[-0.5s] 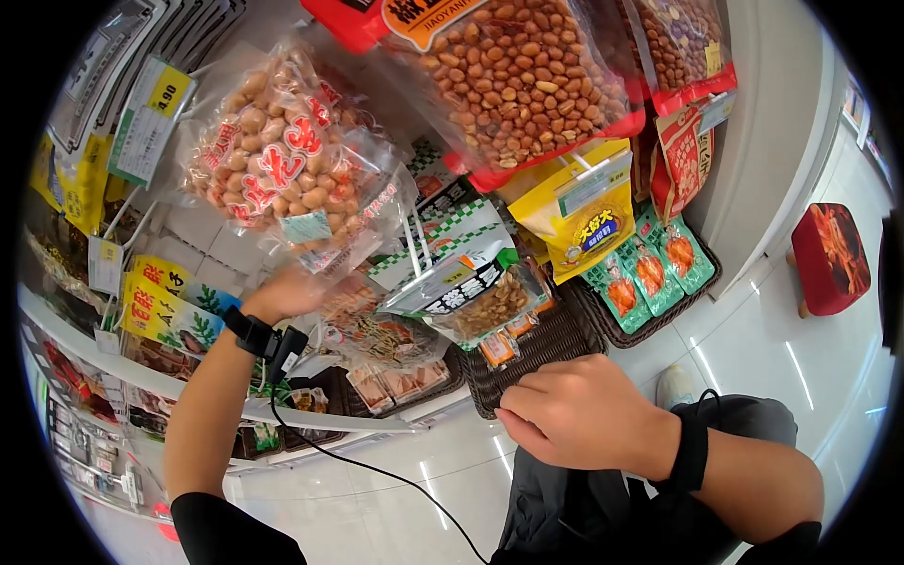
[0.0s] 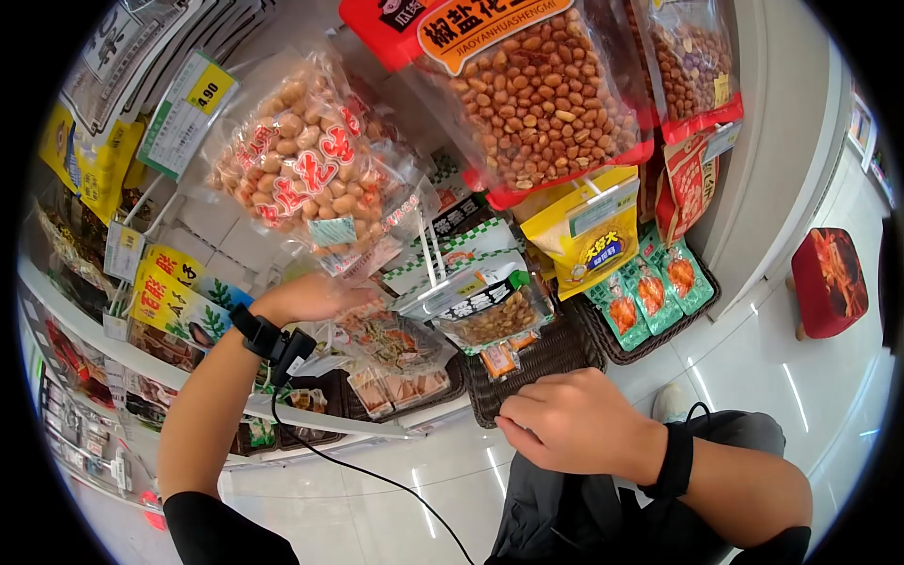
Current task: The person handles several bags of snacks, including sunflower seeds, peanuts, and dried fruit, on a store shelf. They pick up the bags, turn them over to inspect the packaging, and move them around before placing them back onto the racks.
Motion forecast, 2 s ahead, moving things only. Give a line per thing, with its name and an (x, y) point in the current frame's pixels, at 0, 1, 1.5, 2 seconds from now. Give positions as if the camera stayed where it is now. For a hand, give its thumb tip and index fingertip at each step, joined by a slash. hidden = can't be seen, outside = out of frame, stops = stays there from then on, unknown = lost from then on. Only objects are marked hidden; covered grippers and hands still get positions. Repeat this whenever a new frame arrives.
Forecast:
left hand: (366, 292)/(375, 282) (382, 299)/(383, 264) (392, 295)/(398, 250) (380, 298)/(392, 255)

